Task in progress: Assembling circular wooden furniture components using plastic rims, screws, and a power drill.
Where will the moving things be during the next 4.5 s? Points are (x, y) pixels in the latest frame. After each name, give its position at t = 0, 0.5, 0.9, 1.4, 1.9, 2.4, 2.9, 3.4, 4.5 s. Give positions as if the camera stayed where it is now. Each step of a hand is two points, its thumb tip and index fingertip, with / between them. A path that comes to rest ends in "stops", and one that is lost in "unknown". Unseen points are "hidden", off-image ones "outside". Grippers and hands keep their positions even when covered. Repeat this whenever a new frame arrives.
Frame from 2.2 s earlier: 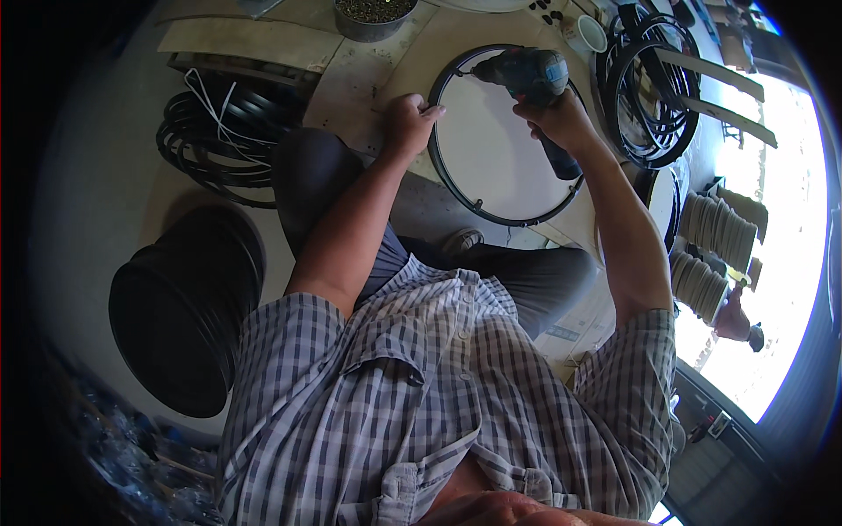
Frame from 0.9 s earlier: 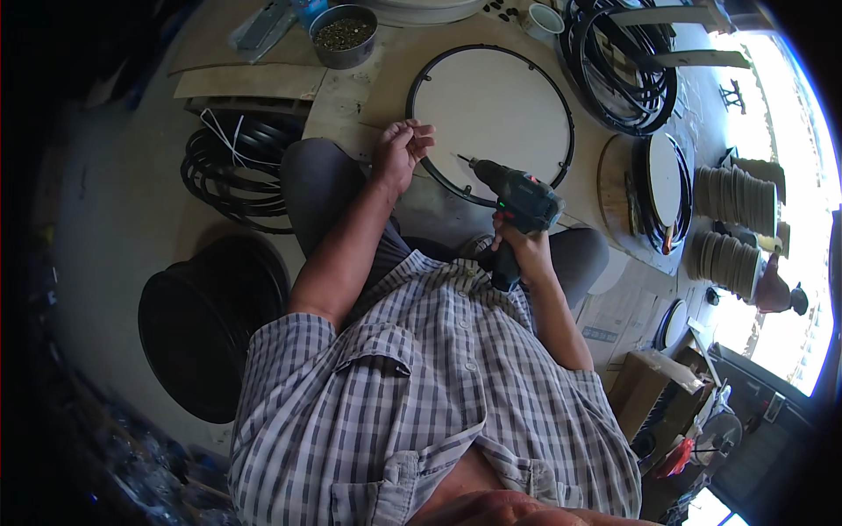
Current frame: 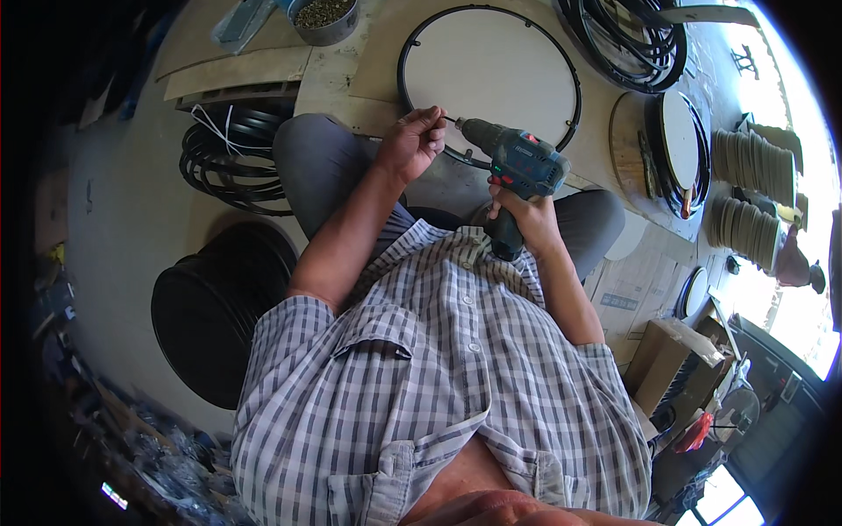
teal cordless drill: (524, 162) (535, 167) (547, 171) (544, 172) (526, 168) (534, 196) (512, 207) (526, 204) (617, 67)
small screw: (441, 116) (446, 124) (464, 137) (470, 153) hidden hidden hidden hidden hidden
small screw: hidden hidden hidden hidden hidden hidden (435, 164) (451, 156) (541, 31)
left hand: (431, 110)/(441, 112) (438, 118)/(444, 123) (455, 132)/(460, 148) (461, 151)/(459, 165) (460, 155)/(460, 167) (435, 162)/(440, 156) (425, 162)/(433, 159) (440, 146)/(451, 155) (466, 111)/(465, 127)
right hand: (495, 191)/(496, 180) (506, 199)/(506, 189) (523, 206)/(524, 191) (532, 203)/(535, 196) (536, 190)/(545, 179) (516, 222)/(519, 211) (497, 232)/(503, 214) (502, 231)/(506, 215) (593, 90)/(597, 85)

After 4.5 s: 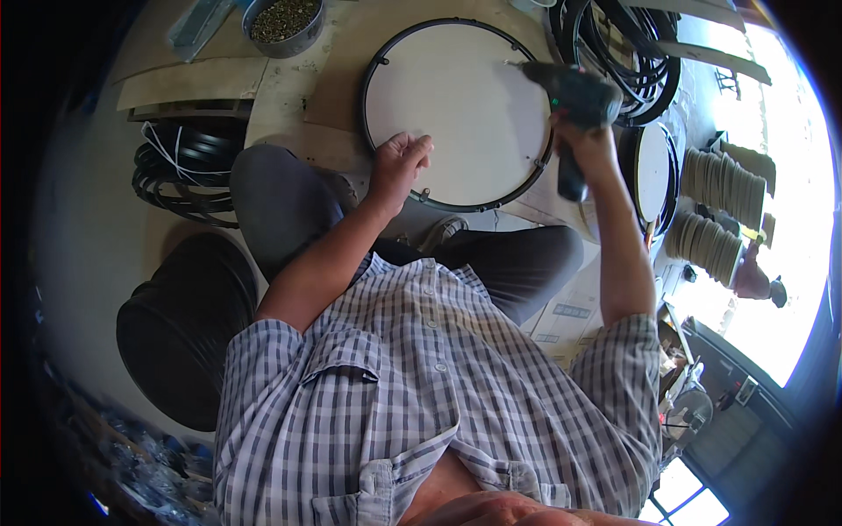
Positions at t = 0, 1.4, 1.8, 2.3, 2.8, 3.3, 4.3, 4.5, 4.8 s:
teal cordless drill: (579, 100) (562, 92) (560, 162) (551, 155) stops
round wooden panel with black rim: (459, 114) (459, 114) (445, 109) (433, 106) (433, 95) (435, 103) (425, 98) stops
left hand: (429, 139)/(427, 155) (406, 159)/(404, 164) (383, 169)/(371, 175) (372, 162)/(361, 168) (339, 87)/(330, 87) (361, 117)/(332, 100) (422, 165)/(425, 158) (425, 167)/(425, 163) (367, 77)/(363, 78)
right hand: (554, 123)/(558, 117) (572, 111)/(575, 99) (571, 179)/(582, 162) (511, 107)/(522, 106) (489, 154)/(498, 160) (473, 165)/(482, 172) (443, 166)/(454, 177) (445, 169)/(451, 178) (461, 182)/(462, 188)

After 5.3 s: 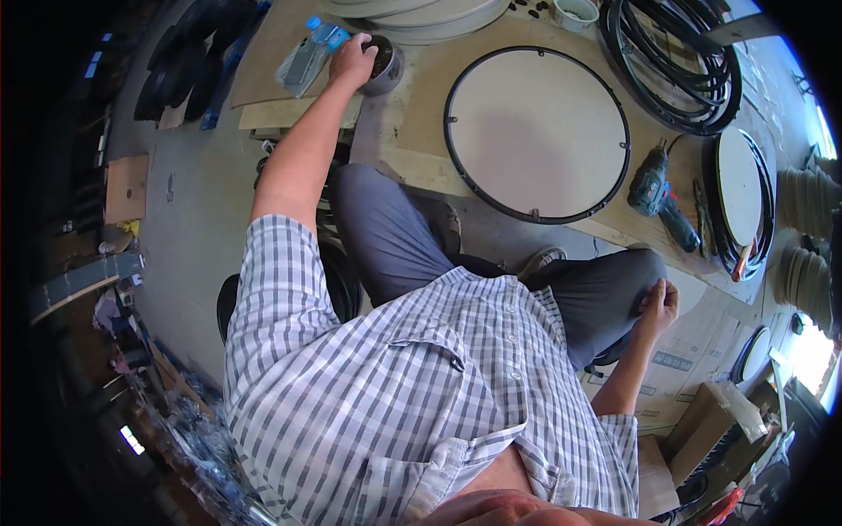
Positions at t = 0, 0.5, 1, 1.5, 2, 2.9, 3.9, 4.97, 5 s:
teal cordless drill: (657, 193) (657, 193) (657, 193) (657, 193) (654, 194) (600, 255) (611, 257) (602, 236) (602, 236)
small screw: hidden hidden hidden hidden hidden (506, 185) (545, 203) (537, 212) (536, 213)
left hand: (372, 46)/(368, 41) (551, 15)/(550, 16) (563, 26)/(557, 22) (570, 15)/(569, 12) (525, 107)/(534, 107) (493, 182)/(506, 179) (490, 201)/(495, 208) (500, 200)/(496, 208) (500, 200)/(496, 208)
right hand: (661, 279)/(658, 281) (655, 288)/(650, 292) (652, 292)/(649, 296) (650, 291)/(649, 294) (657, 221)/(670, 193) (567, 280)/(573, 265) (583, 281)/(590, 269) (589, 266)/(597, 258) (589, 267)/(597, 258)

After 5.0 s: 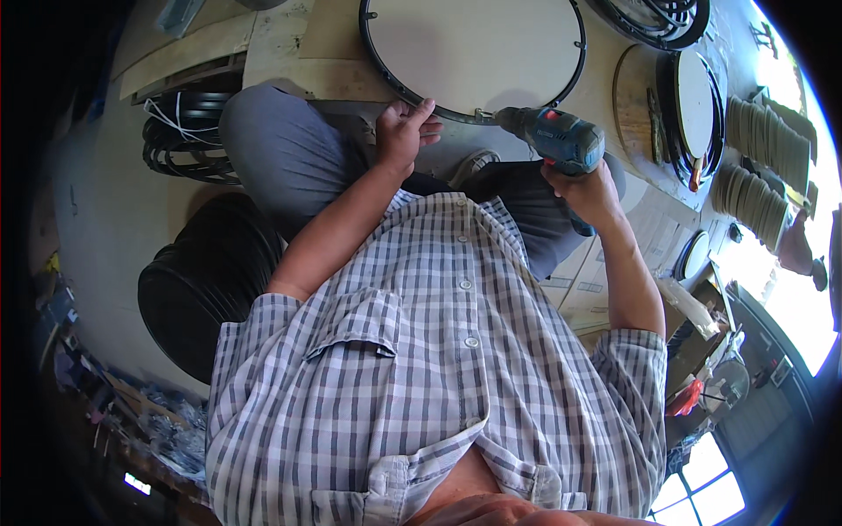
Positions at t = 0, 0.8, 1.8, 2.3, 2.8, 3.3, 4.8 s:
teal cordless drill: (562, 138) (565, 145) (564, 143) (558, 142) (590, 148) (600, 111) hidden
round wooden panel with black rim: (472, 46) (472, 54) (472, 54) (471, 53) (471, 40) (465, 41) (544, 113)
left hand: (431, 102)/(426, 112) (430, 105)/(424, 118) (429, 106)/(424, 117) (428, 105)/(423, 116) (427, 95)/(417, 103) (407, 99)/(406, 101) (603, 34)/(571, 7)
right hand: (547, 172)/(554, 162) (548, 179)/(549, 166) (547, 176)/(549, 166) (549, 173)/(552, 161) (601, 162)/(603, 134) (609, 135)/(620, 110) (661, 83)/(666, 86)

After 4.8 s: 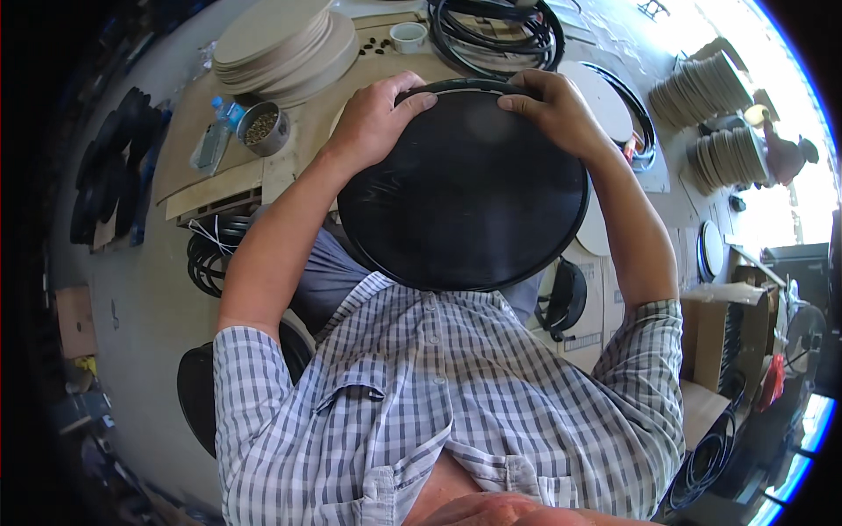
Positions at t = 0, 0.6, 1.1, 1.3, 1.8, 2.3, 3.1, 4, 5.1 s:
round wooden panel with black rim: (463, 185) (464, 203) (457, 202) (455, 202) (449, 201) (447, 207) (439, 201) (435, 193) (191, 384)
left hand: (436, 100)/(420, 96) (472, 118)/(445, 105) (468, 122)/(444, 106) (465, 120)/(442, 105) (430, 130)/(426, 105) (429, 130)/(411, 103) (403, 122)/(398, 108) (363, 150)/(365, 150) (228, 423)/(221, 416)
right hand: (503, 103)/(518, 102) (489, 119)/(503, 104) (484, 122)/(498, 109) (482, 119)/(494, 107) (522, 146)/(528, 140) (515, 147)/(522, 143) (531, 178)/(528, 174) (544, 193)/(536, 189) (348, 163)/(344, 169)

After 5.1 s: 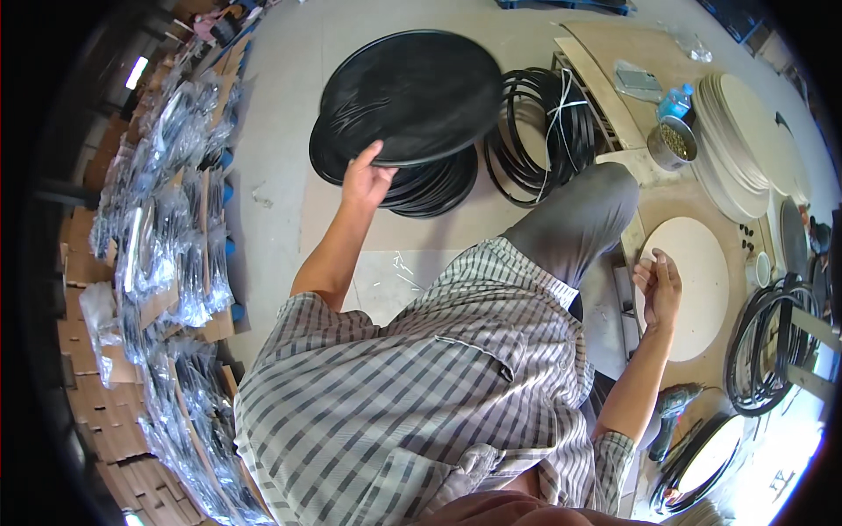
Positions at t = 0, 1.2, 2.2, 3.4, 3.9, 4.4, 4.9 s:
round wooden panel with black rim: (412, 99) (368, 121) (359, 129) (402, 107) stops
plain round wooden disc: (760, 131) (760, 131) (760, 131) (768, 136) (762, 162) (707, 286) (691, 285)
left hand: (379, 145)/(383, 135) (341, 160)/(344, 163) (344, 171)/(347, 181) (748, 150)/(748, 159) (711, 147)/(711, 140) (635, 245)/(642, 241) (625, 251)/(622, 235)
right hand: (662, 257)/(653, 250) (640, 298)/(633, 291) (623, 299)/(618, 293) (632, 360)/(629, 353) (629, 357)/(626, 349) (662, 362)/(663, 353) (648, 344)/(662, 356)

